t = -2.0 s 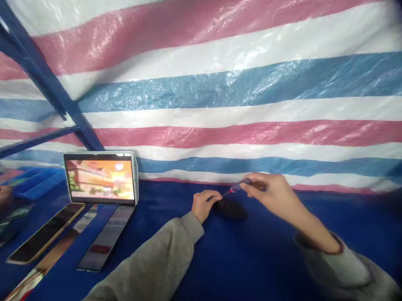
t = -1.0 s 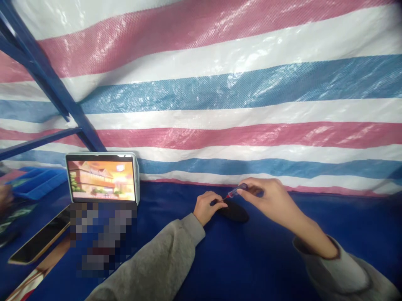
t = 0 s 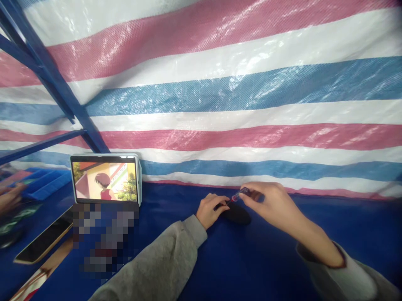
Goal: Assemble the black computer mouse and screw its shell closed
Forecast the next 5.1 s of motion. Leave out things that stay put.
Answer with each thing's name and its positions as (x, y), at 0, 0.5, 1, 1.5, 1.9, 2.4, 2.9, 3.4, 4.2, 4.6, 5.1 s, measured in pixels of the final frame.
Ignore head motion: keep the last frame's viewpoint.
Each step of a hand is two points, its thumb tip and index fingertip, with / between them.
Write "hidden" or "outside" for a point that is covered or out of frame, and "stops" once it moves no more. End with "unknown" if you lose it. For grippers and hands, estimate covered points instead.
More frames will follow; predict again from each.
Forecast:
small screwdriver with red and clear handle: (238, 196) (239, 194) (239, 193) (248, 187) (255, 189) (254, 191) (254, 194) (252, 196) stops
left hand: (231, 207)/(230, 201) (228, 205)/(229, 201) (227, 205)/(228, 201) (233, 212)/(236, 199) (238, 220)/(238, 203) stops
right hand: (243, 194)/(242, 198) (244, 190)/(247, 198) (242, 189)/(245, 198) (253, 180)/(255, 186) (256, 180)/(264, 190) (253, 185)/(260, 195) (253, 189)/(256, 196) (249, 186)/(251, 188) (249, 188)/(249, 191) stops

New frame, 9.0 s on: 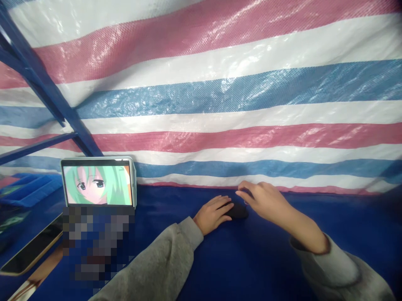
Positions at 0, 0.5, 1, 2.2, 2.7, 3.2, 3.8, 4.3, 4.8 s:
small screwdriver with red and clear handle: (246, 201) (246, 201) (247, 200) (251, 194) (250, 196) stops
right hand: (239, 190)/(241, 192) (247, 189)/(242, 192) (246, 188)/(243, 191) (249, 178)/(252, 194) (257, 178)/(248, 186) (258, 183)/(248, 180) (252, 192)/(248, 185) stops

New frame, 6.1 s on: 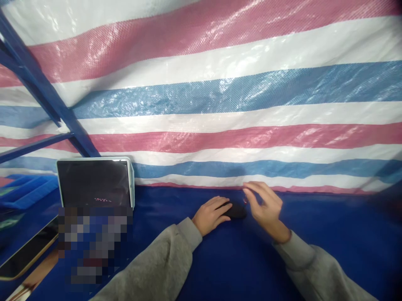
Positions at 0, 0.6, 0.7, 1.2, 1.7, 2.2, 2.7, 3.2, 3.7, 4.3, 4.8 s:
black computer mouse: (232, 212) (232, 212) (232, 212) (230, 210) (221, 203) (226, 205) (226, 206) (226, 208) (226, 205) (229, 206) (229, 208)
small screwdriver with red and clear handle: (246, 199) (245, 198) (245, 197) (252, 199) (244, 216) (245, 224) (243, 223) (242, 233) (242, 232) (249, 222) (240, 188)
left hand: (231, 220)/(233, 205) (232, 221)/(233, 206) (232, 220)/(233, 206) (230, 219)/(233, 204) (222, 207)/(222, 196) (220, 202)/(223, 197) (218, 204)/(221, 201) (226, 217)/(224, 200) (219, 203)/(221, 193) (228, 215)/(230, 202) (228, 215)/(231, 202)
right hand: (248, 190)/(244, 185) (248, 189)/(244, 183) (251, 190)/(245, 182) (256, 182)/(253, 175) (243, 198)/(240, 197) (241, 202)/(239, 200) (237, 206)/(234, 198) (232, 212)/(228, 199) (233, 209)/(231, 196) (246, 200)/(243, 199) (239, 182)/(236, 177)

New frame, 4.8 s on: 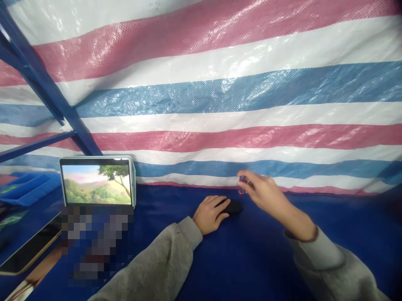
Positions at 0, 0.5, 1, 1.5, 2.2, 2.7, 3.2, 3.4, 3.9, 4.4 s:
small screwdriver with red and clear handle: (242, 188) (244, 192) (242, 195) (242, 196) hidden hidden hidden hidden hidden (244, 198)
left hand: (230, 215)/(232, 202) (230, 217)/(233, 203) (231, 219)/(234, 206) (232, 220)/(235, 207) (232, 221)/(234, 207) (232, 221)/(235, 207) stops
right hand: (241, 182)/(237, 177) (244, 187)/(240, 186) (245, 189)/(236, 186) (248, 190)/(236, 183) (247, 192)/(234, 186) (246, 191)/(233, 184) (248, 193)/(234, 187) (247, 190)/(240, 190) (248, 192)/(236, 189) (247, 190)/(239, 191)

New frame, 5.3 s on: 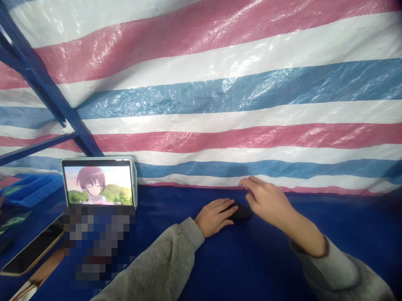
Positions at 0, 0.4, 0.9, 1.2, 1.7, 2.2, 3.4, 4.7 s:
right hand: (252, 190)/(242, 185) (250, 188)/(243, 189) (251, 190)/(243, 191) (252, 191)/(243, 191) (251, 189)/(242, 190) (253, 192)/(241, 189) (257, 191)/(248, 190) (248, 189)/(246, 188)

